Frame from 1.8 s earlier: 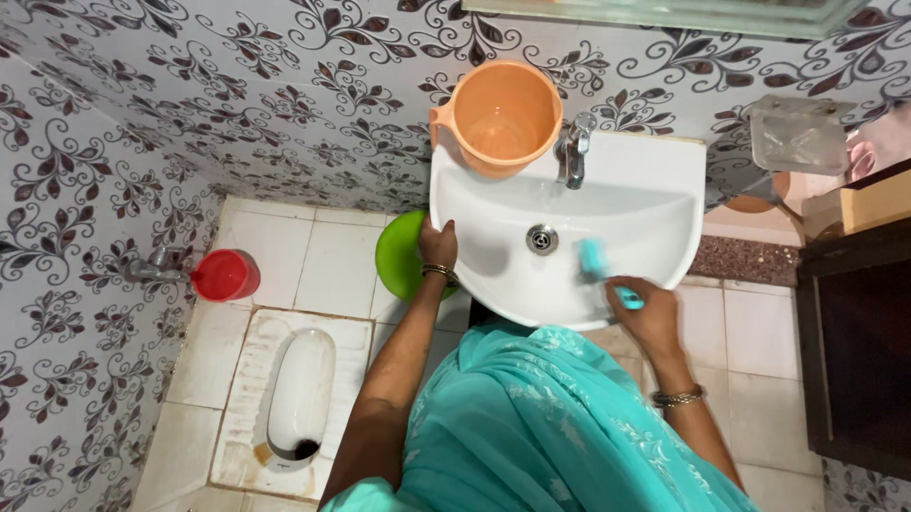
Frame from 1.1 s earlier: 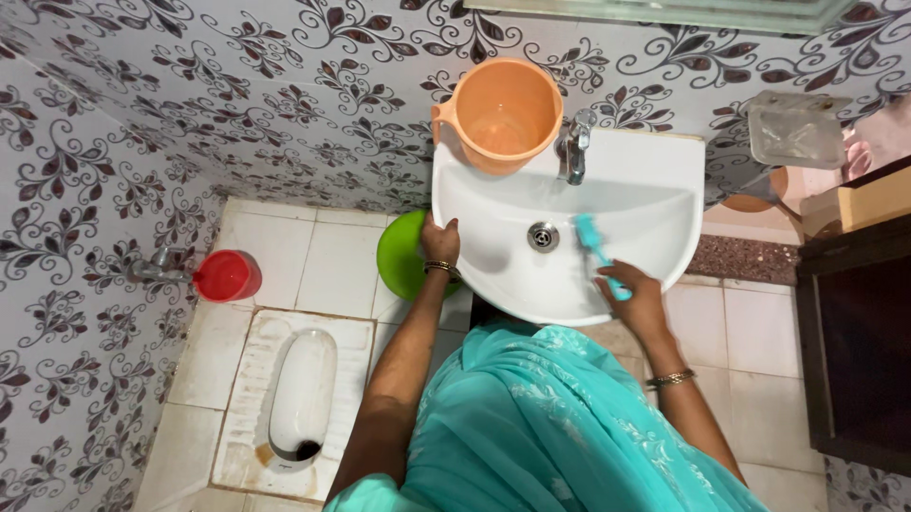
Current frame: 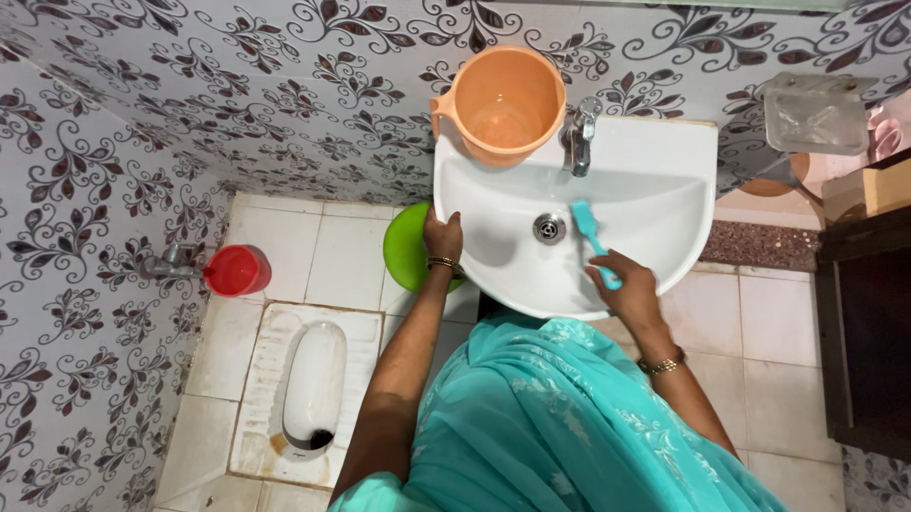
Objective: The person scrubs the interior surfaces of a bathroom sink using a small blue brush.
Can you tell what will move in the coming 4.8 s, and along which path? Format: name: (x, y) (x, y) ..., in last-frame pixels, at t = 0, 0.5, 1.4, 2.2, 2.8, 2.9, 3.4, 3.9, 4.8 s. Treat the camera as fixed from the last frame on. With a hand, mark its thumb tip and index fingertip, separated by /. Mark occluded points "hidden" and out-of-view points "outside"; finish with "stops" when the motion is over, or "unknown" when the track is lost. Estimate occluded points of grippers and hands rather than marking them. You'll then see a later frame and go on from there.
small blue scrub brush: (595, 243) (522, 263) (598, 274) (634, 250) (582, 258) (624, 248) (536, 251) (568, 242) (529, 254)
right hand: (587, 269)/(591, 256) (541, 286)/(542, 275) (603, 296)/(604, 282) (624, 284)/(627, 270) (576, 285)/(578, 275) (606, 280)/(610, 271) (547, 285)/(546, 275) (554, 276)/(555, 264) (544, 290)/(541, 280)

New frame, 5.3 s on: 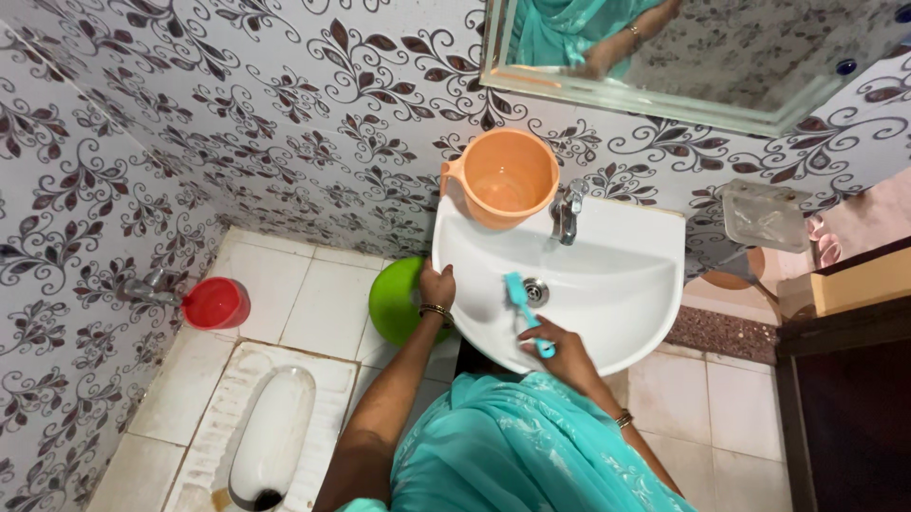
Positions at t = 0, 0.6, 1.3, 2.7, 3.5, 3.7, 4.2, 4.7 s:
small blue scrub brush: (527, 313) (563, 320) (569, 331) (572, 333) (508, 313) (539, 312) (505, 303) (598, 313)
right hand: (525, 346)/(525, 335) (562, 359)/(557, 342) (573, 368)/(565, 354) (574, 374)/(561, 352) (520, 348)/(517, 333) (544, 347)/(537, 336) (518, 340)/(513, 329) (593, 350)/(585, 335)

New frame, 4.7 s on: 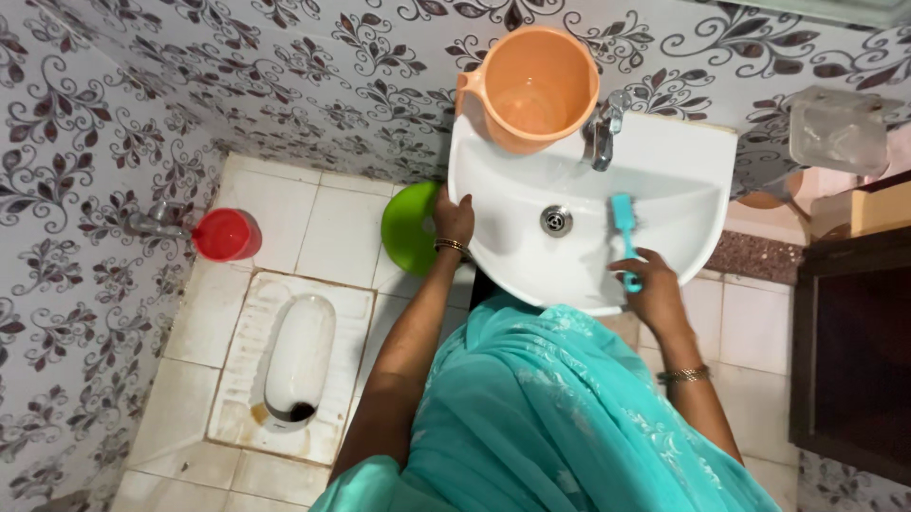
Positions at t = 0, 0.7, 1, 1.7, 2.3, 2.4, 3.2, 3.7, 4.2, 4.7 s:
small blue scrub brush: (628, 242) (637, 242) (536, 257) (563, 271) (574, 267) (555, 271) (617, 278) (546, 264) (591, 245) (636, 242)
left hand: (470, 197)/(458, 183) (471, 191)/(429, 173) (465, 183)/(435, 179) (470, 189)/(456, 189) (470, 178)/(456, 182) stops
right hand: (620, 281)/(612, 265) (616, 276)/(617, 264) (558, 280)/(556, 262) (576, 289)/(578, 275) (581, 286)/(583, 273) (575, 290)/(576, 277) (629, 288)/(628, 276) (567, 291)/(566, 277) (583, 270)/(587, 257) (628, 266)/(632, 253)

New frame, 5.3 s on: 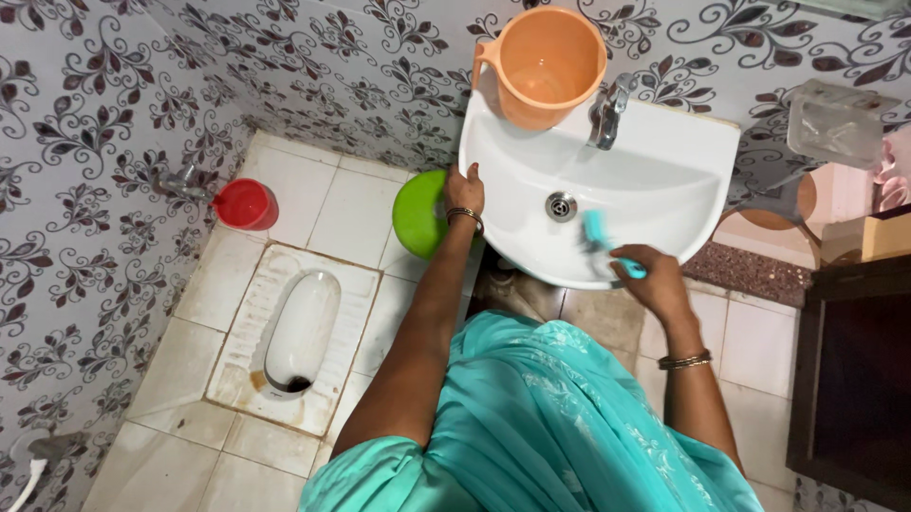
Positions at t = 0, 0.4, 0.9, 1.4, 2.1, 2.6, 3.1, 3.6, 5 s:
small blue scrub brush: (609, 246) (544, 245) (595, 229) (643, 226) (634, 219) (591, 220) (554, 206) (605, 217) (557, 252)
left hand: (475, 165)/(464, 168) (479, 163)/(452, 148) (514, 115)/(510, 95) (539, 68)/(541, 49) (572, 43)/(570, 38) (649, 153)/(655, 139) (479, 147)/(453, 121) (470, 156)/(456, 130) (477, 154)/(463, 155)
right hand: (612, 265)/(614, 253) (558, 274)/(559, 259) (588, 250)/(591, 238) (638, 250)/(637, 236) (631, 250)/(625, 237) (589, 233)/(593, 222) (552, 227)/(554, 216) (594, 236)/(595, 224) (571, 264)/(572, 252)

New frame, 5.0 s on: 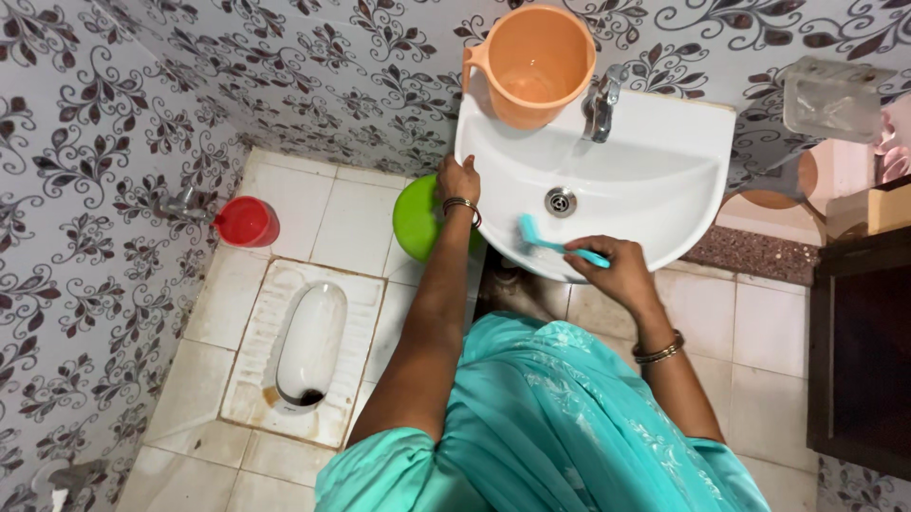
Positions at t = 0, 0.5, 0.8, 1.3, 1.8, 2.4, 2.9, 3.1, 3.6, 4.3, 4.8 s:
small blue scrub brush: (558, 247) (642, 214) (533, 221) (578, 212) (619, 216) (648, 223) (578, 252) (676, 214) (581, 246) (596, 215) (535, 207)
right hand: (572, 259)/(573, 246) (635, 244)/(634, 230) (543, 248)/(551, 243) (576, 235)/(579, 224) (611, 235)/(615, 226) (639, 246)/(638, 236) (601, 260)/(600, 251) (672, 241)/(671, 231) (598, 260)/(596, 249) (598, 235)/(596, 226) (555, 226)/(554, 219)

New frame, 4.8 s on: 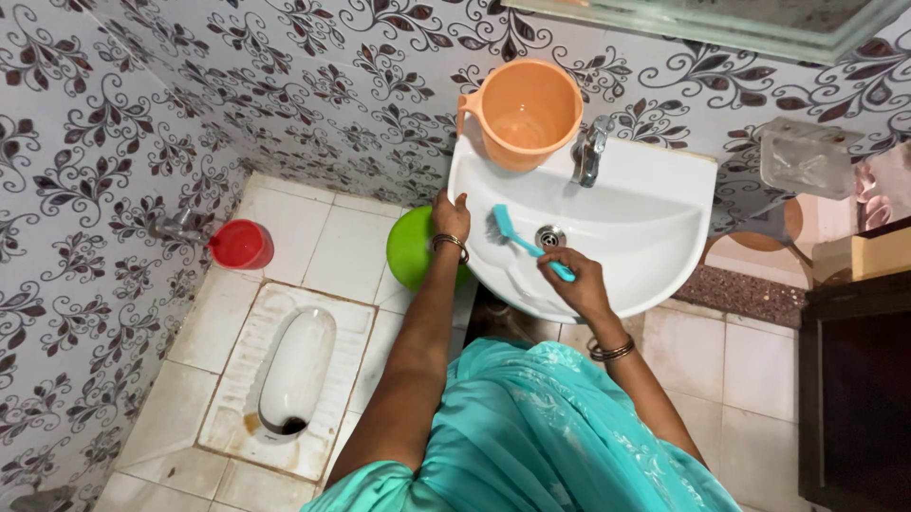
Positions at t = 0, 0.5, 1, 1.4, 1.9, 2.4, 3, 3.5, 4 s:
small blue scrub brush: (528, 246) (542, 247) (620, 254) (553, 271) (540, 266) (600, 257) (613, 258) (592, 259) (535, 273)
right hand: (546, 266)/(546, 258) (549, 266)/(549, 258) (616, 278)/(615, 269) (563, 289)/(562, 280) (551, 287)/(552, 280) (595, 278)/(595, 267) (604, 279)/(603, 271) (591, 282)/(588, 273) (553, 294)/(553, 287)

